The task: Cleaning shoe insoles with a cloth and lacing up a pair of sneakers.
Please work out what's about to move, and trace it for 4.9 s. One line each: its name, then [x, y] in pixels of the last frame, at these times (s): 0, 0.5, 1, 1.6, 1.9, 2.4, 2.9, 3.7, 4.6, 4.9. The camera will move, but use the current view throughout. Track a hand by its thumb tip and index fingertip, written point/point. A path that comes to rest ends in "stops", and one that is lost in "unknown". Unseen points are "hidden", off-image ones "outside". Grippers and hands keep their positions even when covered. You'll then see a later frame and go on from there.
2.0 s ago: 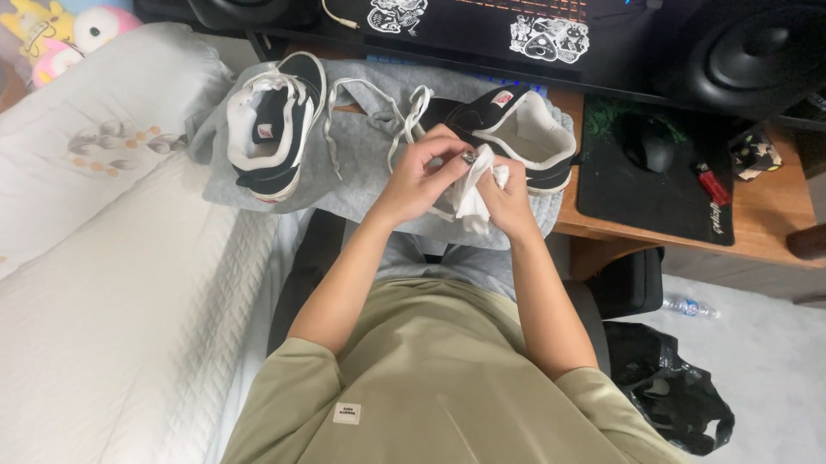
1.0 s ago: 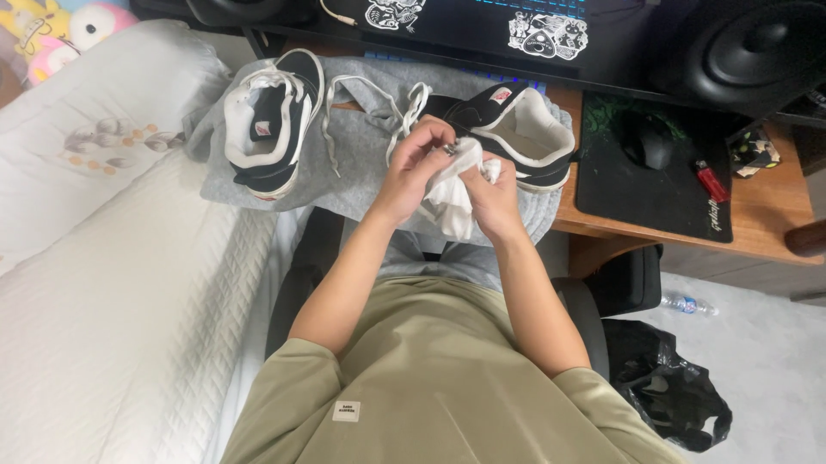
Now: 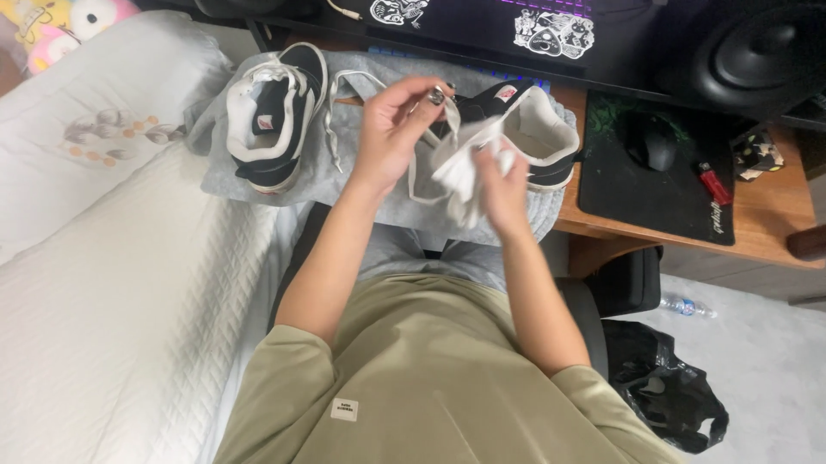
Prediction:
white cleaning cloth: [467, 168] [442, 172] [473, 154] [440, 187] [502, 125] [441, 174] [456, 155] [447, 167] [440, 173] [439, 179]
white shoelace: [450, 119] [449, 110] [468, 103] [439, 100] [460, 119] [453, 97] [444, 123] [426, 100] [423, 104] [401, 95]
left hand: [441, 101]/[446, 85] [442, 95]/[448, 83] [461, 104]/[475, 99] [442, 48]/[451, 39] [473, 87]/[491, 76] [446, 50]/[452, 42] [453, 124]/[461, 107] [409, 77]/[404, 82] [428, 105]/[435, 93] [374, 58]/[384, 48]
right hand: [478, 149]/[468, 156] [452, 154]/[452, 166] [475, 127]/[470, 137] [444, 171]/[440, 162] [531, 129]/[541, 97] [455, 161]/[451, 172] [458, 141]/[457, 146] [454, 152]/[450, 155] [446, 157]/[445, 168] [449, 164]/[442, 168]

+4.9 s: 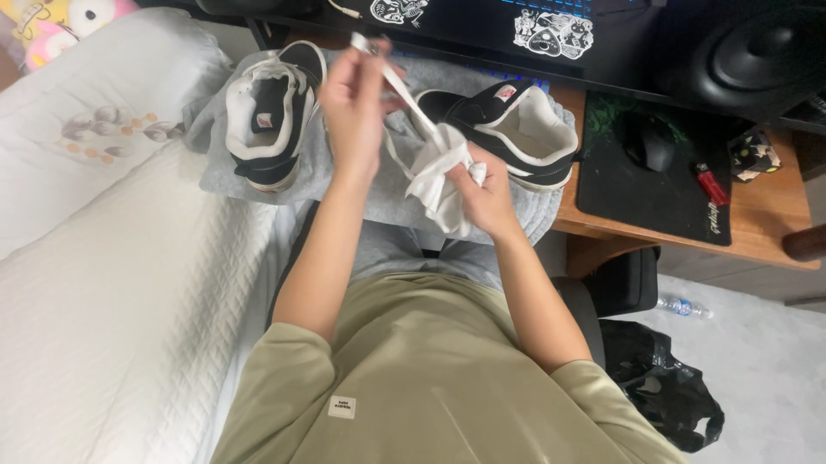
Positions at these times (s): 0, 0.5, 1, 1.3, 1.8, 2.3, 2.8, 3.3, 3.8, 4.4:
white cleaning cloth: [440, 177] [441, 175] [442, 176] [451, 176] [443, 184] [452, 180] [442, 181] [453, 179] [442, 181] [456, 173]
white shoelace: [403, 93] [421, 107] [421, 121] [429, 123] [406, 95] [412, 122] [424, 109] [436, 122] [421, 102] [416, 135]
left hand: [376, 55]/[386, 44] [425, 113]/[444, 104] [437, 114]/[447, 126] [446, 133]/[449, 124] [382, 65]/[398, 51] [456, 142]/[441, 128] [424, 109]/[425, 99] [458, 156]/[450, 139] [425, 115]/[431, 101] [462, 180]/[451, 135]

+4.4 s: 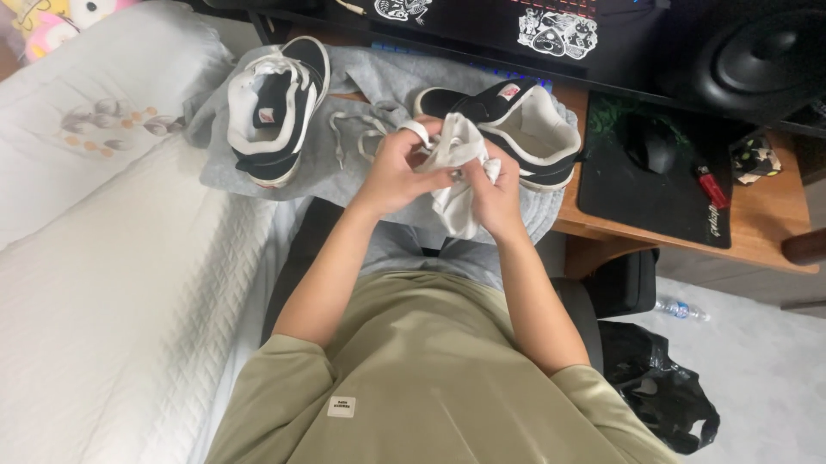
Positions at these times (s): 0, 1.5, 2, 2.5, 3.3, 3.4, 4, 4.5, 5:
white cleaning cloth: [458, 170] [449, 172] [454, 177] [449, 177] [459, 166] [456, 175] [454, 175] [455, 181] [480, 126]
white shoelace: [418, 131] [427, 104] [441, 100] [387, 53] [428, 93] [399, 68] [438, 107] [395, 74] [386, 75]
left hand: [464, 177]/[454, 132] [440, 114]/[437, 125] [461, 138]/[452, 128] [408, 69]/[401, 94] [442, 116]/[436, 111] [421, 91]/[414, 96] [454, 125]/[448, 133] [412, 82]/[418, 85] [396, 79]/[393, 102]
right hand: [462, 152]/[456, 160] [461, 153]/[458, 165] [457, 153]/[460, 168] [456, 162]/[458, 174] [464, 150]/[462, 156] [462, 159]/[460, 164] [463, 152]/[459, 162] [462, 159]/[461, 175] [510, 136]/[504, 116]

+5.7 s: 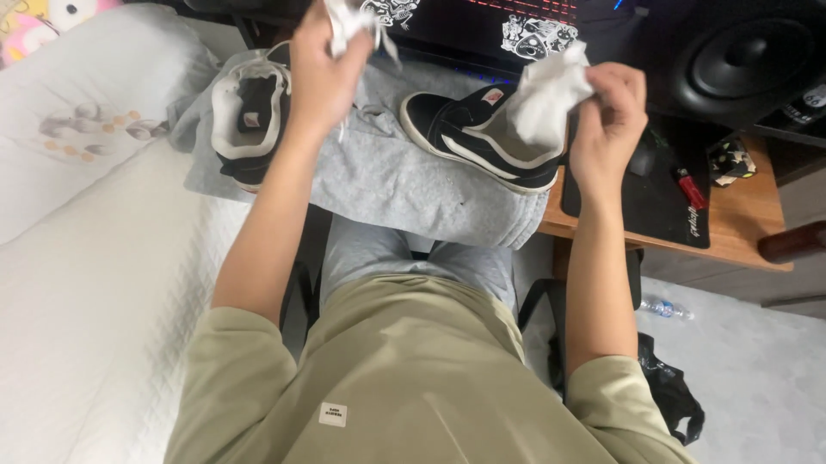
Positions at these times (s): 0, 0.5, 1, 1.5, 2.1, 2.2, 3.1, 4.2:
white cleaning cloth: [551, 93] [565, 123] [557, 140] stops
white shoelace: [354, 26] [367, 78] [375, 80] [368, 76] [358, 53] [362, 55] [484, 99] hidden
unlaced black and white sneaker: [483, 137] [483, 137] [483, 137] [467, 134] [437, 149] stops
left hand: [365, 33]/[369, 42] [372, 73]/[374, 89] [387, 67]/[380, 93] [379, 60]/[376, 81] outside/[358, 2] outside/[360, 6] [314, 36]/[333, 54] [417, 76]/[400, 21]
right hand: [592, 93]/[580, 78] [565, 127]/[550, 139] [531, 145]/[541, 98] [515, 98]/[524, 110] [475, 116]/[463, 90] [476, 112]/[447, 67] outside/[616, 12] unknown

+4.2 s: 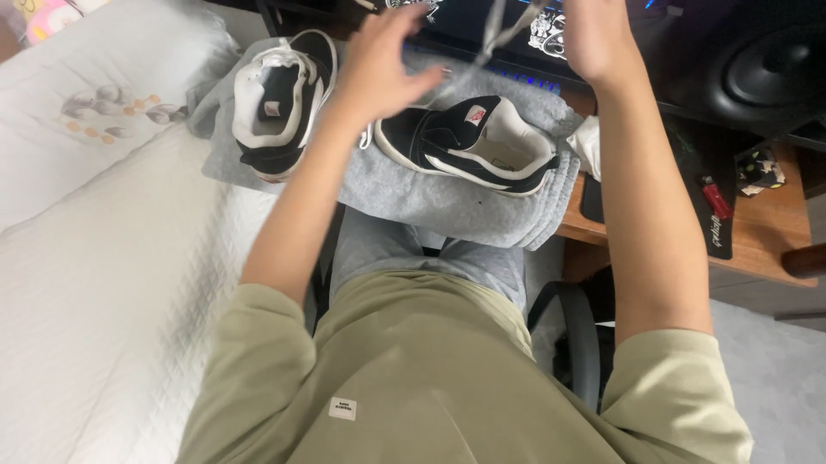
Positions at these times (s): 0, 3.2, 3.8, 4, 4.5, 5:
white shoelace: hidden [440, 81] [377, 115] [382, 127] [389, 137] [384, 142]
left hand: [441, 68]/[427, 10] [330, 100]/[338, 87] [388, 126]/[367, 98] [383, 142]/[378, 118] [392, 150]/[382, 123] [403, 158]/[368, 128]

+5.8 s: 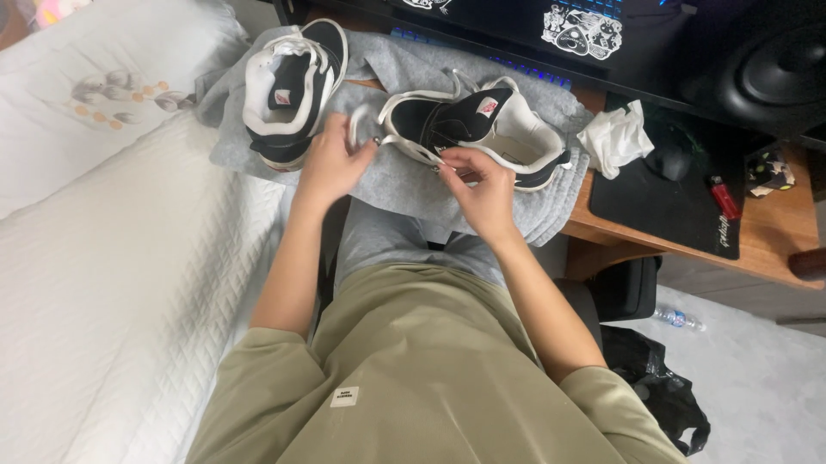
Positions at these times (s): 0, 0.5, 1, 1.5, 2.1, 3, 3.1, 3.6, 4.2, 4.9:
white shoelace: [403, 142] [430, 162] [406, 140] [415, 135] [410, 131] [413, 132] [410, 134] [416, 139] [412, 141] [422, 138]
left hand: [376, 147]/[351, 127] [425, 161]/[428, 157] [421, 139]/[423, 136] [424, 138]/[425, 134] [428, 135]/[430, 132] stops
right hand: [439, 169]/[443, 152] [440, 169]/[453, 158] [467, 152]/[497, 131] [452, 155]/[472, 156] [466, 136]/[454, 138] [440, 142]/[442, 123] stops

